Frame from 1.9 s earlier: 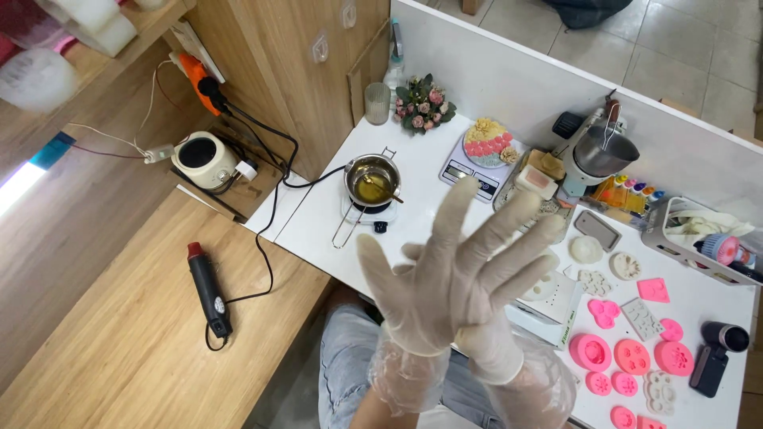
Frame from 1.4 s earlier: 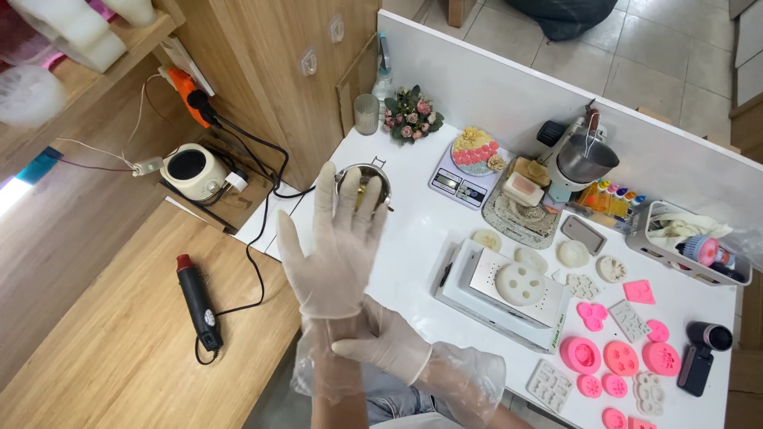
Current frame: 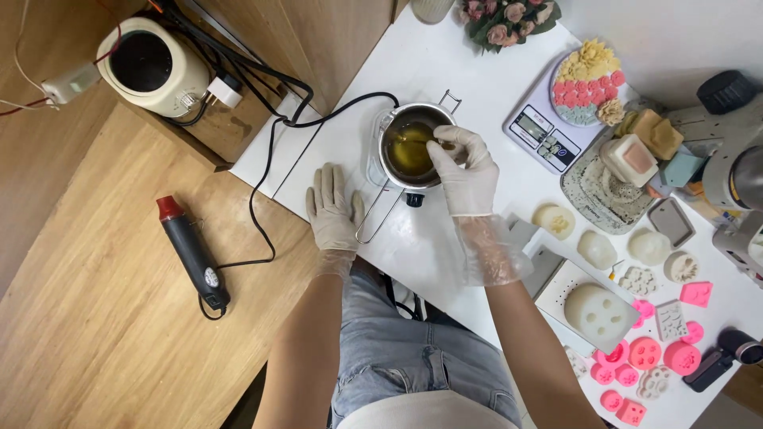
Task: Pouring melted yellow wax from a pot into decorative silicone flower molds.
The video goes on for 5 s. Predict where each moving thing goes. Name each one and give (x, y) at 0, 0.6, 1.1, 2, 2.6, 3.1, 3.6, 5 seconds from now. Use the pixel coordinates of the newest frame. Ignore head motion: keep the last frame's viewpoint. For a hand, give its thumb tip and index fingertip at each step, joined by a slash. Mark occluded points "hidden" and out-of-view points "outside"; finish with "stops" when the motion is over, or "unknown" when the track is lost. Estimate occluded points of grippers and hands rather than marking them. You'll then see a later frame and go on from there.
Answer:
steel melting pot with wire handle: (417, 145) (417, 145) (417, 145) (417, 145) (417, 145) (417, 145) (417, 145) (441, 145)
gold stirring spoon: (426, 143) (428, 138) (410, 164) (418, 153) (420, 154) (465, 148) (490, 153) (469, 149)
left hand: (358, 196)/(337, 167) (357, 194)/(333, 166) (355, 197)/(330, 169) (356, 198)/(332, 170) (358, 197)/(335, 168) (352, 241)/(333, 252) unknown
right hand: (434, 147)/(443, 135) (467, 147)/(465, 151) (455, 159)/(453, 162) (461, 148)/(456, 147) (463, 147)/(457, 144) (498, 144)/(486, 138) (503, 142)/(489, 136) (476, 134)/(475, 129)

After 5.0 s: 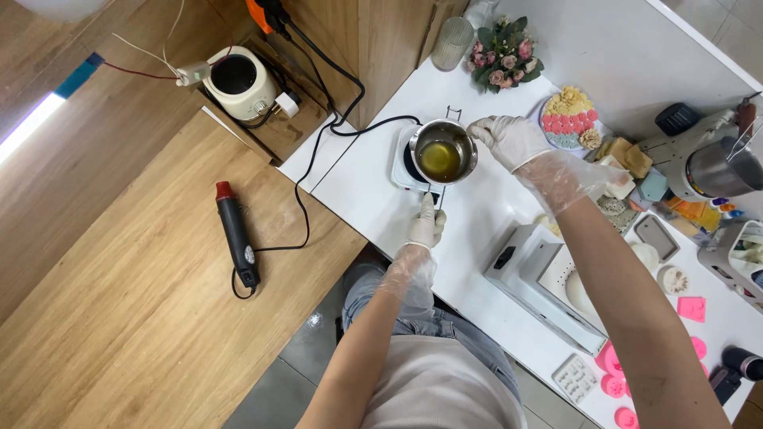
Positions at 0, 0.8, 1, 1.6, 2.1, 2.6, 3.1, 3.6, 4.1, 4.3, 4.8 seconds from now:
steel melting pot with wire handle: (444, 153) (435, 144) (434, 143) (434, 140) stops
gold stirring spoon: (466, 136) (453, 142) (452, 140) (451, 133) (449, 131) (451, 136) (451, 145) stops
left hand: (429, 194)/(439, 222) (426, 189)/(442, 213) (427, 187)/(443, 210) (431, 185)/(450, 207) (432, 186)/(453, 208) (433, 179)/(454, 203) (432, 178)/(454, 201) (434, 180)/(456, 203) stops
right hand: (472, 133)/(471, 131) (462, 139)/(471, 135) (460, 140)/(468, 136) (460, 134)/(467, 128) (454, 133)/(457, 128) (457, 137)/(463, 134) (458, 145)/(461, 142) (460, 140)/(467, 139) (455, 137)/(464, 139) stops

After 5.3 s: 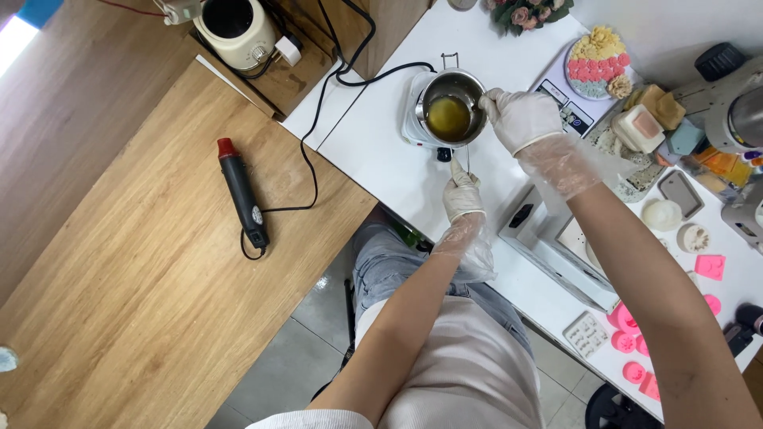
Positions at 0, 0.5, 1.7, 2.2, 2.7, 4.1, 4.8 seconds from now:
steel melting pot with wire handle: (452, 108) (467, 117) (468, 127) (469, 127) (467, 128) stops
gold stirring spoon: (473, 112) (485, 125) (512, 123) (502, 133) (489, 131) (488, 139) (484, 131)
left hand: (455, 160)/(476, 183) (454, 166)/(465, 196) (445, 173)/(442, 203) (446, 175)/(444, 204) (444, 177)/(443, 206) (439, 180)/(442, 206) (438, 180)/(440, 203)
right hand: (481, 103)/(488, 105) (504, 114)/(498, 119) (530, 127)/(525, 129) (515, 138)/(513, 142) (497, 137)/(503, 148) (498, 139)/(500, 153) (498, 134)/(485, 141)

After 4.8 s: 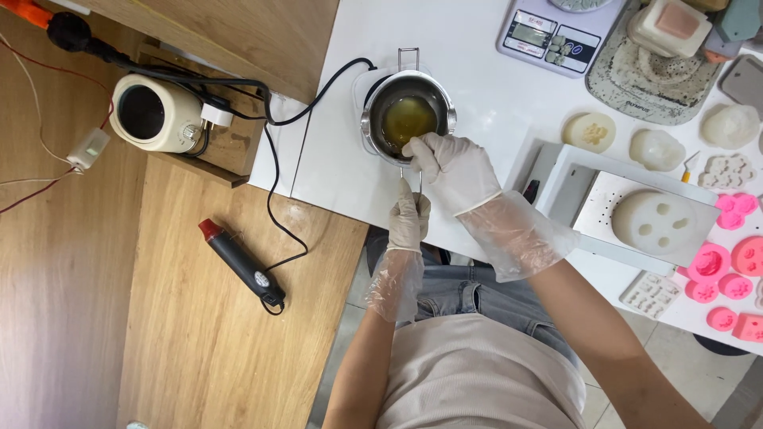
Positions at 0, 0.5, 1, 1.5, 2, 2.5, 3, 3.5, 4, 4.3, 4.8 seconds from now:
gold stirring spoon: (402, 147) (420, 141) (427, 133) (416, 126) (416, 117) (417, 114) (411, 109) (414, 112) (417, 96) (420, 102) (421, 103)
left hand: (401, 184)/(413, 206) (399, 183)/(414, 211) (399, 182)/(416, 209) (393, 171)/(411, 207) stops
right hand: (417, 147)/(411, 154) (438, 124)/(437, 141) (447, 127)/(442, 132) (440, 119)/(432, 125) (432, 111)/(429, 126) (430, 105)/(428, 116) (426, 103)/(426, 113) (426, 99)/(427, 113) (428, 98)/(426, 111) (426, 107)/(432, 114) (433, 103)/(436, 114)

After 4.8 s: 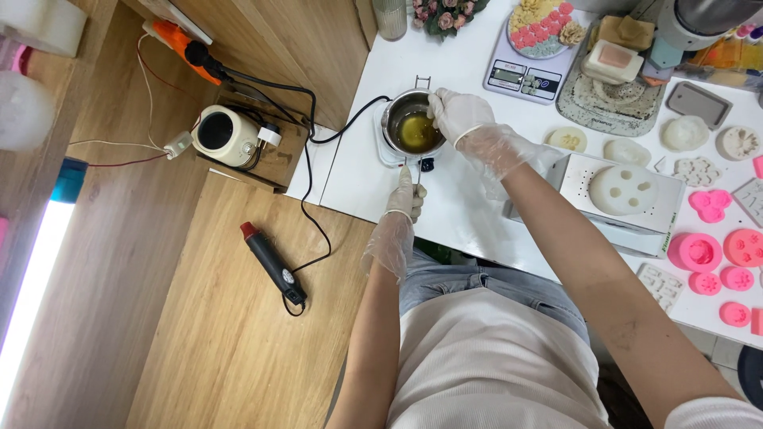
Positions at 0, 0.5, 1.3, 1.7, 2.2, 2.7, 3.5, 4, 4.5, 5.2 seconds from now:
gold stirring spoon: (426, 117) (433, 117) (438, 122) stops
large round white silicone mold: (622, 189) (622, 189) (622, 189) (622, 189) (631, 204) (636, 206) (682, 211) (688, 203) (709, 209) (687, 193)
left hand: (403, 167)/(419, 196) (407, 166)/(423, 195) (401, 157)/(415, 185) (404, 159)/(418, 186) (419, 186)/(396, 193) (427, 197)/(385, 178) (414, 191)/(387, 170) (716, 270)/(762, 151) outside (473, 258)/(452, 230)
right hand: (432, 98)/(435, 112) (438, 103)/(443, 113) (465, 127)/(467, 123) (738, 193)/(729, 173) (605, 216)/(690, 174) (604, 217)/(683, 188) (634, 214)/(725, 201) (635, 204)/(716, 194) (628, 203)/(696, 184) (695, 230)/(744, 235)

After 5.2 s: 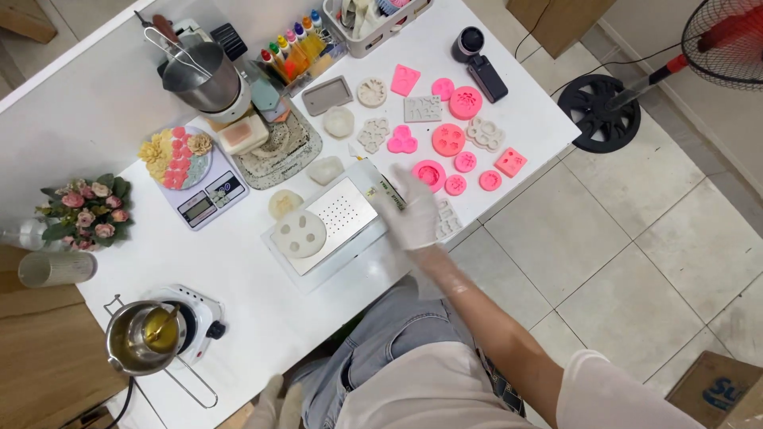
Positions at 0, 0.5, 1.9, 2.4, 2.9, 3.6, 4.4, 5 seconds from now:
steel melting pot with wire handle: (144, 337) (144, 337) (144, 337) (144, 337) (144, 337) (156, 336) (174, 347) (185, 344)
large round white silicone mold: (299, 234) (299, 234) (333, 204) (337, 208) (337, 208) (337, 208) (337, 208) hidden
small round pink flower mold: (454, 185) hidden (464, 187) (341, 228) (285, 255) stops
small round pink flower mold: (465, 161) (465, 161) (465, 161) (465, 161) (465, 161) (465, 161) (454, 160) (278, 222)
left hand: (289, 378)/(264, 368) (313, 329)/(279, 307) (355, 210)/(304, 180) (352, 281)/(300, 257) (124, 412)/(160, 387) (186, 374)/(218, 380) (210, 398)/(237, 410) (219, 396)/(249, 407)
right hand: (374, 197)/(398, 167) (417, 190)/(452, 152) (455, 201)/(474, 180) (340, 251)/(344, 218) (289, 270)/(285, 224) (305, 296)/(293, 278) (439, 171)/(457, 158) (277, 240)/(258, 211)

